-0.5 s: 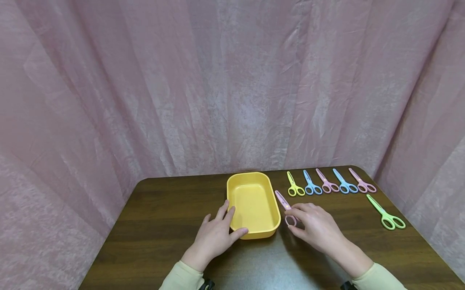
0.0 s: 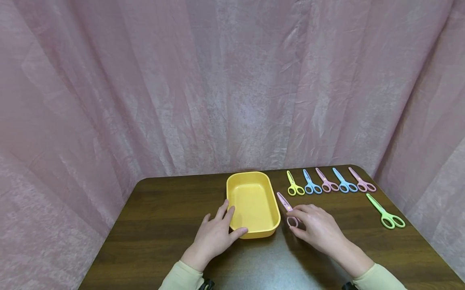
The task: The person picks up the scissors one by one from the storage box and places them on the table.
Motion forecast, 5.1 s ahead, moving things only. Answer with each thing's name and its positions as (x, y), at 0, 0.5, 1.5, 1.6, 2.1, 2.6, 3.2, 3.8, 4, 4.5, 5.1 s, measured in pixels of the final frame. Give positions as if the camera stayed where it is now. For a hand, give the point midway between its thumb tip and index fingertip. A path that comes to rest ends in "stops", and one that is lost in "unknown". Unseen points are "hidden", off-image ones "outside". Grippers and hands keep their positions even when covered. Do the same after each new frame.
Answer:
pink scissors: (289, 209) (291, 211) (302, 214) (302, 214) (303, 214) (304, 215) (304, 216) (305, 217) (306, 217) (312, 215) (328, 215)
right hand: (286, 220) (288, 221) (298, 224) (298, 224) (300, 226) (299, 228) (297, 232) (299, 233) (300, 233) (305, 231) (320, 229)

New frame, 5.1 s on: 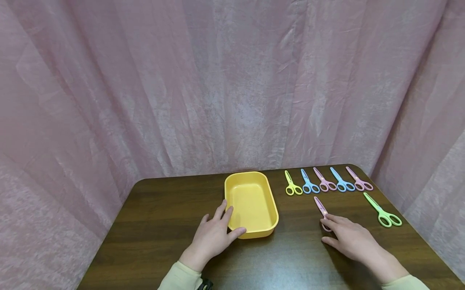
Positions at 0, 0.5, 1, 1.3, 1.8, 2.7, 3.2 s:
pink scissors: (325, 214) (339, 212) (351, 211) (355, 210) (359, 209) stops
right hand: (318, 228) (332, 225) (343, 224) (346, 224) (350, 222) stops

